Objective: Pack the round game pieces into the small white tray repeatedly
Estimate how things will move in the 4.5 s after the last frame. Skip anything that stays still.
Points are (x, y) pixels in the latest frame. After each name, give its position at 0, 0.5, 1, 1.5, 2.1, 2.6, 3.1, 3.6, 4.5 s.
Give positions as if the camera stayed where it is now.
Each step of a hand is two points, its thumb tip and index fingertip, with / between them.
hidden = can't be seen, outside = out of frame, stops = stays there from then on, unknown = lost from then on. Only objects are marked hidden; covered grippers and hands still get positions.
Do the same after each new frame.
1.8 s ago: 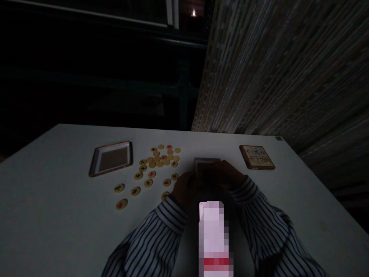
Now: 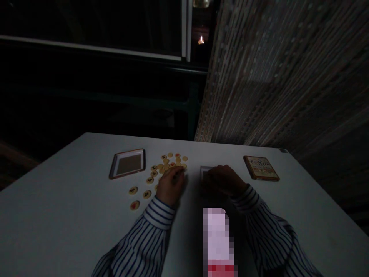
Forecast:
left hand: (183, 174)/(184, 168) (167, 173)/(169, 167) (168, 176)/(170, 170) (169, 176)/(172, 170) (170, 175)/(172, 170) (173, 174)/(174, 168) (173, 174)/(174, 168) (165, 172)/(166, 166) (169, 175)/(171, 169)
right hand: (208, 179)/(211, 180) (192, 170)/(191, 167) (186, 168)/(182, 166) (185, 168)/(182, 166) (182, 166)/(180, 165) (175, 168)/(174, 169) (174, 168)/(174, 169) (187, 163)/(186, 165) (187, 164)/(188, 168)

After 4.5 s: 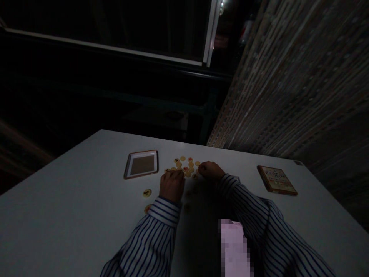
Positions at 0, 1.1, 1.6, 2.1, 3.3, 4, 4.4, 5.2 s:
left hand: (184, 179)/(185, 174) (185, 179)/(186, 177) (183, 172)/(181, 168) (179, 170)/(179, 167) (168, 170)/(168, 167) (171, 172)/(171, 168) (173, 174)/(175, 169) (174, 174)/(176, 169)
right hand: (201, 169)/(201, 173) (203, 166)/(200, 167) (197, 166)/(195, 167) (186, 173)/(185, 168) (184, 180)/(183, 178) (187, 178)/(187, 174) stops

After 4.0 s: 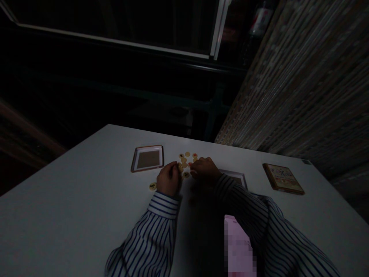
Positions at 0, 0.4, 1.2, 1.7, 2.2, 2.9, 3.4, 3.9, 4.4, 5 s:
round wooden game piece with red character: hidden hidden hidden (189, 164) (189, 167) (190, 170) (191, 170) (197, 174) (208, 180) (222, 182)
round wooden game piece with red character: hidden hidden hidden hidden hidden hidden (203, 162) (211, 166) (226, 172) hidden
left hand: (176, 167)/(176, 163) (178, 168)/(180, 164) (179, 168)/(181, 164) (184, 172)/(186, 165) (190, 173)/(190, 166) (191, 173)/(191, 167) (192, 173)/(192, 168) (198, 177)/(197, 170) (209, 182)/(209, 175) (224, 185)/(224, 180)
right hand: (192, 173)/(191, 169) (192, 171)/(191, 167) (193, 172)/(192, 170) (192, 169)/(191, 167) (192, 168)/(191, 166) (195, 165)/(194, 165) (204, 159)/(202, 160) (212, 165)/(211, 164) (230, 170)/(226, 169) (237, 176)/(234, 173)

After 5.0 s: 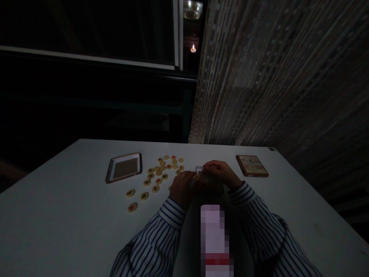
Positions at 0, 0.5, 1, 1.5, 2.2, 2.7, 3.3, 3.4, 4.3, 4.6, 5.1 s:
right hand: (205, 169)/(204, 168) (205, 172)/(204, 172) (203, 176)/(201, 177) (203, 172)/(201, 172) (202, 175)/(199, 173) (200, 178)/(196, 174) (200, 179)/(197, 176) (200, 179)/(197, 176) (204, 180)/(203, 179) (211, 176)/(208, 174) (215, 179)/(213, 178)

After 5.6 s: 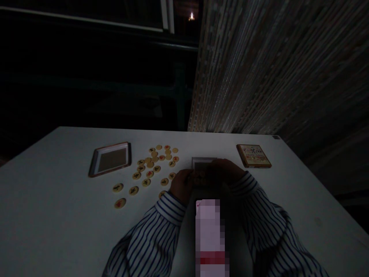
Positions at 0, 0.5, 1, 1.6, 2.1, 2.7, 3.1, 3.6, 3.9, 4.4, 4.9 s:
right hand: (210, 174)/(210, 172) (211, 173)/(209, 173) (211, 174)/(211, 175) (211, 173)/(209, 172) (205, 176)/(206, 176) (212, 170)/(208, 167) (221, 177)/(215, 168) (219, 186)/(215, 178) stops

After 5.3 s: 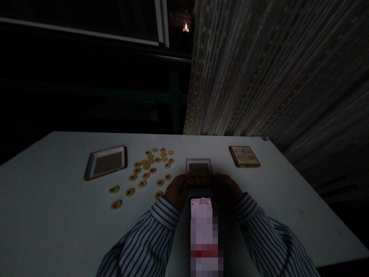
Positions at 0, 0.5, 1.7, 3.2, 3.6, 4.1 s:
right hand: (214, 184)/(210, 178) (214, 185)/(210, 179) (221, 179)/(217, 174) (216, 184)/(215, 177) stops

